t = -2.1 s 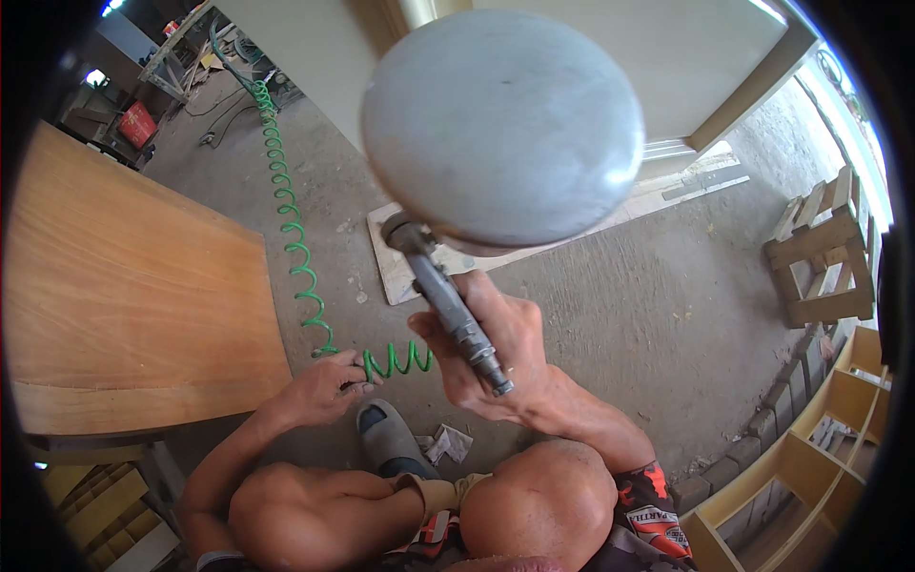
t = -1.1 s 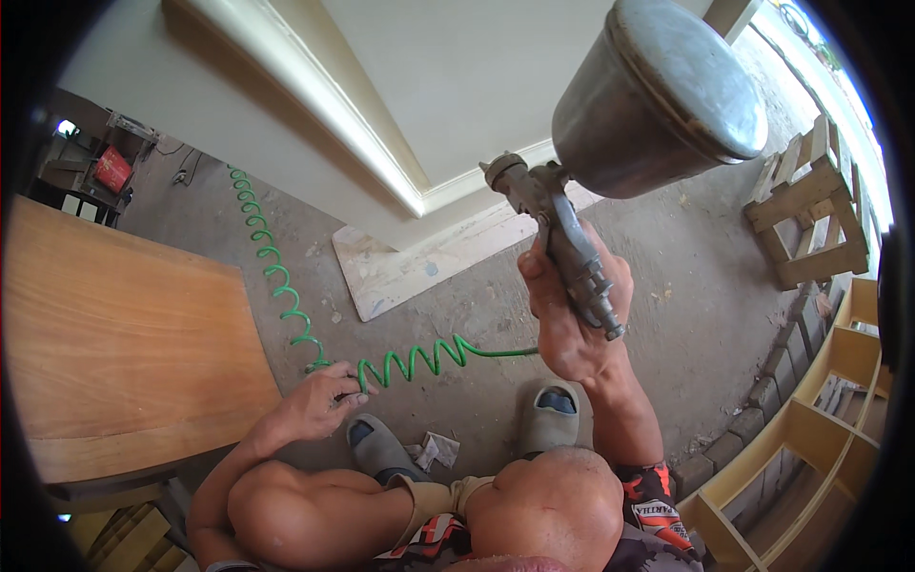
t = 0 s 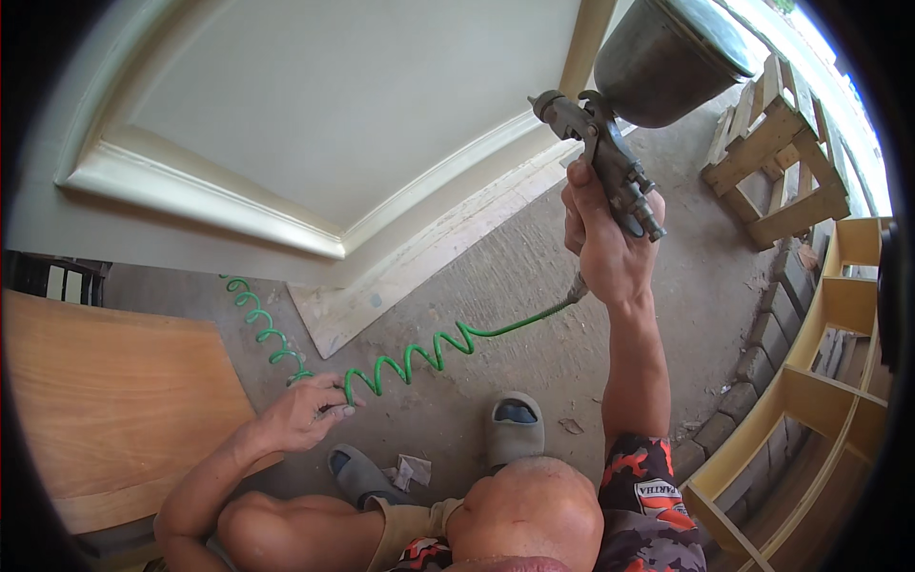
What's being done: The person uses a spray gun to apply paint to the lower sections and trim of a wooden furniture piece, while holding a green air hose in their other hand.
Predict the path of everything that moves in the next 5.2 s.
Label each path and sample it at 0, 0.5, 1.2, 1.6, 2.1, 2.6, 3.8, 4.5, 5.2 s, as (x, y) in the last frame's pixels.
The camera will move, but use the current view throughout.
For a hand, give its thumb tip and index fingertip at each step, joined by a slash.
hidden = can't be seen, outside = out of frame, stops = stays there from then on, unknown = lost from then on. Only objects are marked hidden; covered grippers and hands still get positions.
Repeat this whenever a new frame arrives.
metal paint spray gun: (608, 140) (656, 106) (710, 74) (722, 64) (733, 68) (687, 83) (507, 182) (354, 283) (284, 341)
green coiled air hose: (349, 385) (367, 376) (394, 365) (402, 365) (406, 366) (381, 382) (331, 407) (317, 419) (312, 425)
left hand: (347, 413)/(358, 406) (366, 405)/(378, 399) (390, 398)/(406, 390) (395, 395)/(412, 388) (404, 397)/(417, 392) (380, 411)/(392, 405) (331, 434)/(340, 428) (320, 442)/(326, 435) (317, 447)/(325, 440)
right hand: (569, 165)/(568, 179) (624, 111)/(617, 131) (688, 76)/(683, 103) (701, 62)/(700, 92) (716, 65)/(710, 86) (665, 89)/(658, 102) (474, 216)/(481, 229) (336, 335)/(351, 329) (299, 397)/(295, 377)

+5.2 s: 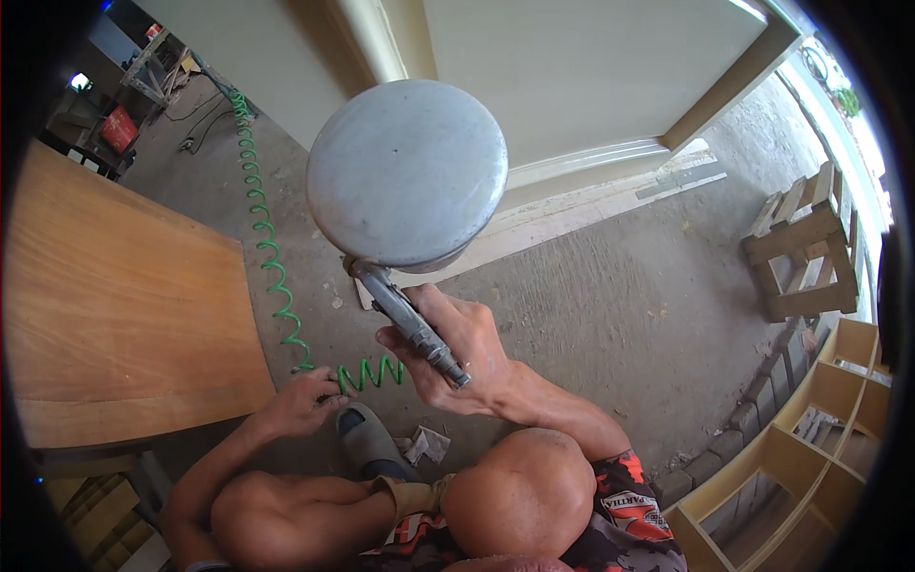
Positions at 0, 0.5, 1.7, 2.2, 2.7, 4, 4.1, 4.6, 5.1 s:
metal paint spray gun: (400, 272) (547, 235) (733, 192) (767, 185) (786, 175) (761, 175) (755, 177) (711, 191) (625, 217)
green coiled air hose: (342, 379) (353, 376) (425, 345) (459, 336) (492, 329) (465, 338) (456, 338) (420, 348) (384, 359)
left hand: (343, 405)/(351, 398) (353, 403)/(361, 396) (420, 373)/(428, 370) (454, 365)/(461, 362) (488, 359)/(496, 354) (457, 365)/(469, 362) (448, 367)/(459, 363) (416, 374)/(423, 370) (380, 385)/(385, 381)
right hand: (394, 341)/(406, 315) (501, 275)/(523, 278) (712, 195)/(700, 209) (750, 181)/(739, 190) (772, 168)/(764, 187) (745, 176)/(735, 191) (737, 178)/(728, 193) (687, 202)/(681, 215) (593, 243)/(598, 253)

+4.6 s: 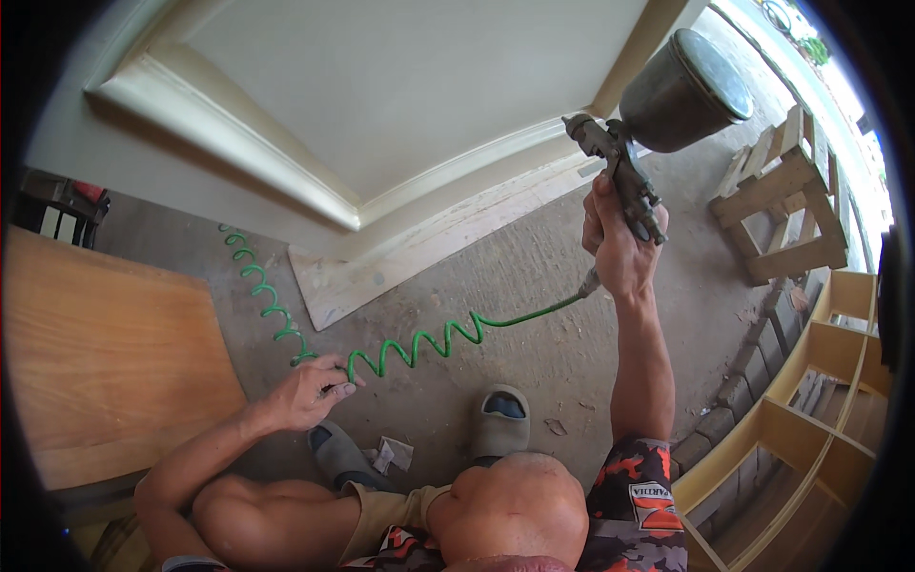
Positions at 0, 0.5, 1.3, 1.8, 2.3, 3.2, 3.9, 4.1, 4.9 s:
metal paint spray gun: (625, 157) (503, 212) (329, 307) (302, 335) (399, 276) (585, 183) (682, 140) (705, 131) (747, 123)
green coiled air hose: (350, 366) (325, 378) (299, 391) (290, 395) (300, 398) (339, 380) (378, 374) (392, 370) (441, 356)
left hand: (348, 391)/(357, 386) (324, 403)/(331, 398) (299, 412)/(304, 408) (289, 416)/(295, 413) (299, 420)/(305, 417) (335, 405)/(342, 402) (375, 400)/(386, 396) (389, 396)/(401, 391) (439, 385)/(450, 380)
right hand: (593, 176)/(591, 192) (467, 249)/(480, 257) (312, 357)/(323, 346) (290, 374)/(294, 359) (368, 319)/(383, 318) (539, 203)/(544, 221) (656, 144)/(648, 161) (681, 133)/(672, 154) (730, 121)/(724, 144)

